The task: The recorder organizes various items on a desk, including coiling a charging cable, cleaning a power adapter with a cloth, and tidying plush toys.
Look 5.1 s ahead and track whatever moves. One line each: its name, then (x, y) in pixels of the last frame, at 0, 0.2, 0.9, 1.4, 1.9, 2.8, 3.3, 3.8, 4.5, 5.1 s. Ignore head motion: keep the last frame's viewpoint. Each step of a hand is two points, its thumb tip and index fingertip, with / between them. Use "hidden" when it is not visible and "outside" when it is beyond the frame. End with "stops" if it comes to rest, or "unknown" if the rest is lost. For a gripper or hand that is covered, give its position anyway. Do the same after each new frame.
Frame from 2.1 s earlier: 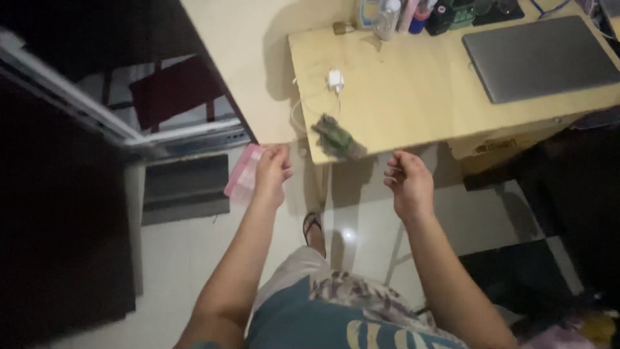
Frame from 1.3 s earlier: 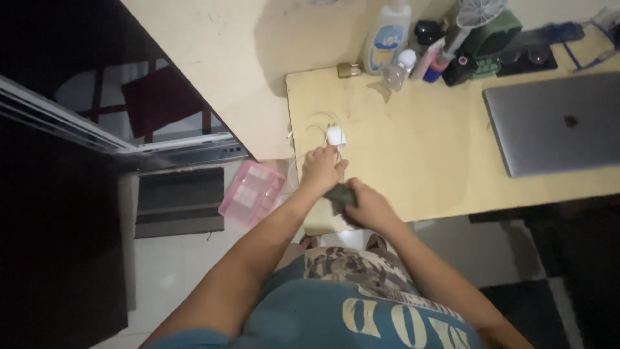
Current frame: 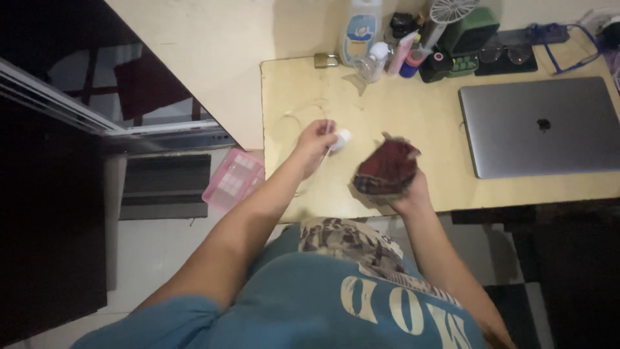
white charger with cable: (339, 141) (352, 159) (360, 132) (370, 138) (357, 129) (361, 132) (353, 124) (348, 113) (357, 125) (338, 122)
green camouflage cloth: (387, 170) (365, 154) (377, 137) (383, 143) (377, 159) (380, 136) (359, 152) (364, 150) (380, 159) (419, 159)
left hand: (336, 137)/(335, 124) (362, 163)/(360, 143) (363, 145)/(365, 131) (366, 154)/(367, 141) (348, 131)/(356, 120) (356, 133)/(370, 127) (340, 127)/(350, 119) (351, 124)/(356, 119) (356, 136)/(365, 129) (335, 133)/(348, 126)
right hand: (408, 153)/(392, 145) (376, 141)/(362, 139) (376, 135)/(380, 127) (383, 133)/(384, 131) (401, 140)/(372, 133) (371, 135)/(377, 121) (352, 146)/(349, 137) (360, 143)/(354, 141) (372, 157)/(365, 163) (425, 148)/(413, 147)

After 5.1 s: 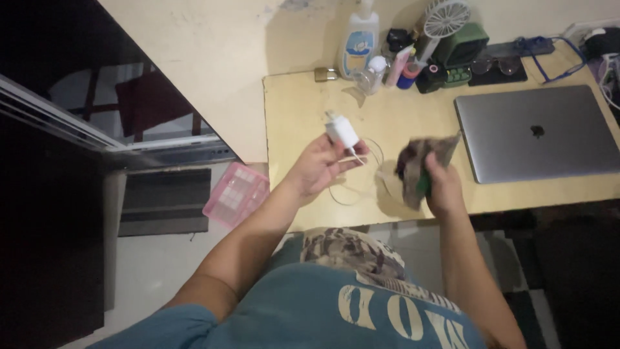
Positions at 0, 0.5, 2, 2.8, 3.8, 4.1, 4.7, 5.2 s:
white charger with cable: (342, 133) (361, 137) (337, 131) (350, 132) (334, 127) (345, 126) (320, 146) (329, 153)
green camouflage cloth: (421, 167) (375, 149) (367, 161) (366, 172) (376, 163) (356, 167) (396, 175) (392, 161)
left hand: (341, 144)/(353, 136) (362, 169)/(372, 141) (320, 130)/(344, 127) (335, 130)/(362, 134) (321, 126)/(341, 125) (332, 123)/(348, 125) (308, 135)/(321, 144) (379, 164)/(382, 149)
right hand: (426, 156)/(414, 156) (385, 135)/(369, 137) (385, 145)/(363, 140) (369, 154)/(354, 157) (392, 139)/(366, 143) (351, 159)/(348, 163) (394, 171)/(392, 179) (389, 162)/(383, 163)

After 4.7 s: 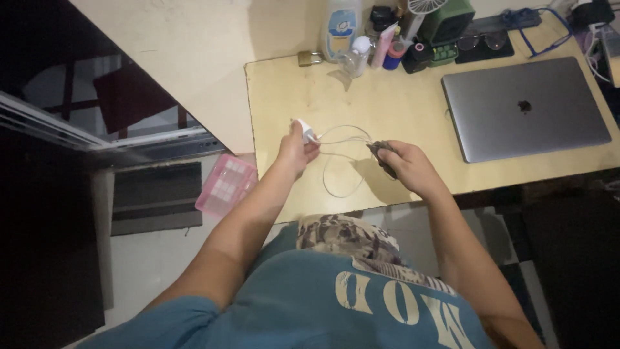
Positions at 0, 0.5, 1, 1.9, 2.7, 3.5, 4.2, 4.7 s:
white charger with cable: (307, 132) (315, 139) (336, 167) (365, 131) (327, 163) (331, 169) (362, 148) (331, 166)
green camouflage cloth: (384, 157) (379, 144) (403, 129) (398, 115) (419, 110) (423, 108) (406, 106) (413, 114)
left hand: (294, 121)/(308, 130) (366, 147)/(368, 131) (360, 130)/(345, 146) (354, 116)/(345, 137) (344, 120)/(337, 139) (354, 133)/(356, 136) (365, 148)/(365, 137) (355, 129)/(353, 142)
right hand: (381, 153)/(380, 162) (376, 145)/(370, 145) (399, 135)/(394, 129) (406, 110)/(394, 94) (423, 114)/(416, 105) (428, 108)/(419, 102) (406, 110)/(410, 107) (410, 116)/(408, 116)

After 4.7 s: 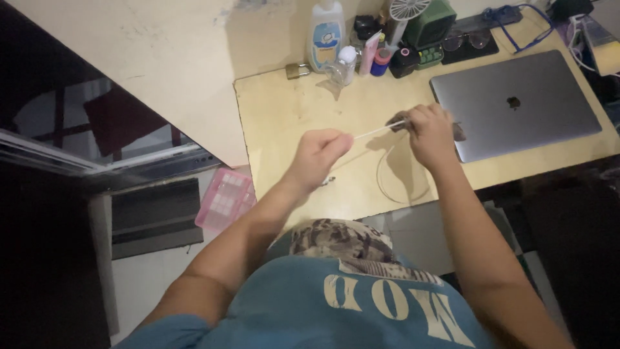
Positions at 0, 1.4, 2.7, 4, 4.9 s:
white charger with cable: (329, 178) (321, 195) (332, 189) (326, 195) (272, 129)
green camouflage cloth: (407, 121) (410, 130) (359, 139) (413, 138) (413, 138)
left hand: (350, 142)/(350, 155) (365, 146)/(357, 123) (341, 131)/(339, 140) (293, 173)/(275, 152) (242, 102)/(254, 103)
right hand: (405, 123)/(403, 124) (368, 138)/(365, 132) (354, 144)/(350, 137) (342, 196)/(327, 183) (370, 179)/(366, 174)

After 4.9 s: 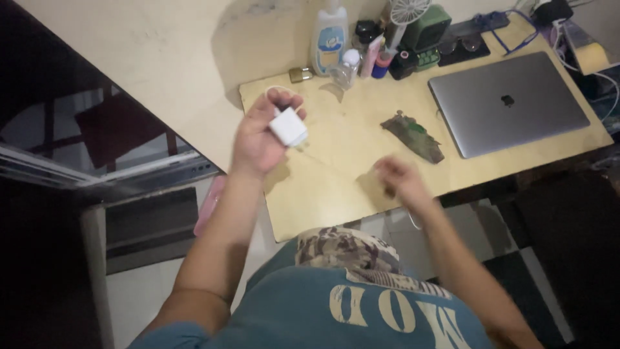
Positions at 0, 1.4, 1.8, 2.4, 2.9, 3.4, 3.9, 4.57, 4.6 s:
white charger with cable: (288, 128) (370, 168) (362, 153) (348, 138) (379, 181) (393, 181) (412, 192) (402, 192) (402, 191)
left hand: (265, 100)/(276, 100) (356, 119)/(387, 133) (371, 152)/(377, 147) (348, 104)/(365, 118) (386, 133)/(392, 160) (410, 154)/(408, 157) (431, 158)/(421, 149) (415, 160)/(413, 161) (416, 161)/(415, 160)
right hand: (381, 174)/(376, 170) (369, 173)/(365, 165) (380, 176)/(378, 176) (362, 192)/(358, 199) (408, 145)/(394, 149) (425, 144)/(414, 143) (441, 147)/(430, 150) (446, 152)/(440, 151) (445, 148)/(440, 147)

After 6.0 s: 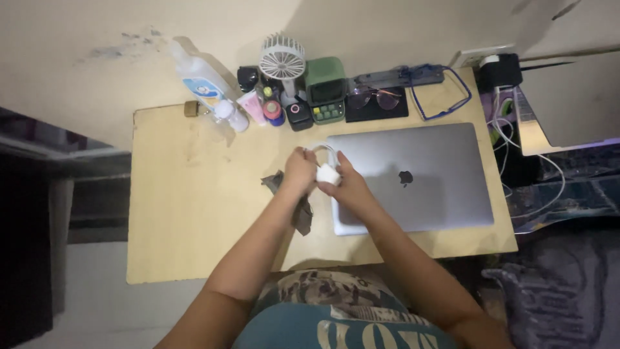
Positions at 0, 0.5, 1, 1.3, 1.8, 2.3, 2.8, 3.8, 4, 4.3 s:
white charger with cable: (327, 172) (299, 150) (297, 150) (303, 153) stops
green camouflage cloth: (295, 204) (295, 204) (295, 204) (287, 202) (296, 198) (420, 160) (482, 156) (494, 155) (495, 157) (512, 157)
left hand: (310, 149)/(309, 155) (287, 139)/(278, 136) (276, 170)/(265, 148) (276, 190)/(271, 177) (295, 183)/(298, 184) (398, 156)/(390, 145) (484, 122)/(479, 122) (540, 97)/(530, 86) (546, 103)/(536, 104) (548, 102)/(540, 103)
right hand: (320, 186)/(341, 151) (290, 165)/(312, 137) (284, 161)/(305, 133) (283, 176)/(293, 161) (282, 216)/(290, 175) (424, 176)/(427, 152) (495, 171)/(499, 146) (526, 144)/(512, 136) (530, 144)/(518, 135) (550, 144)/(537, 137)

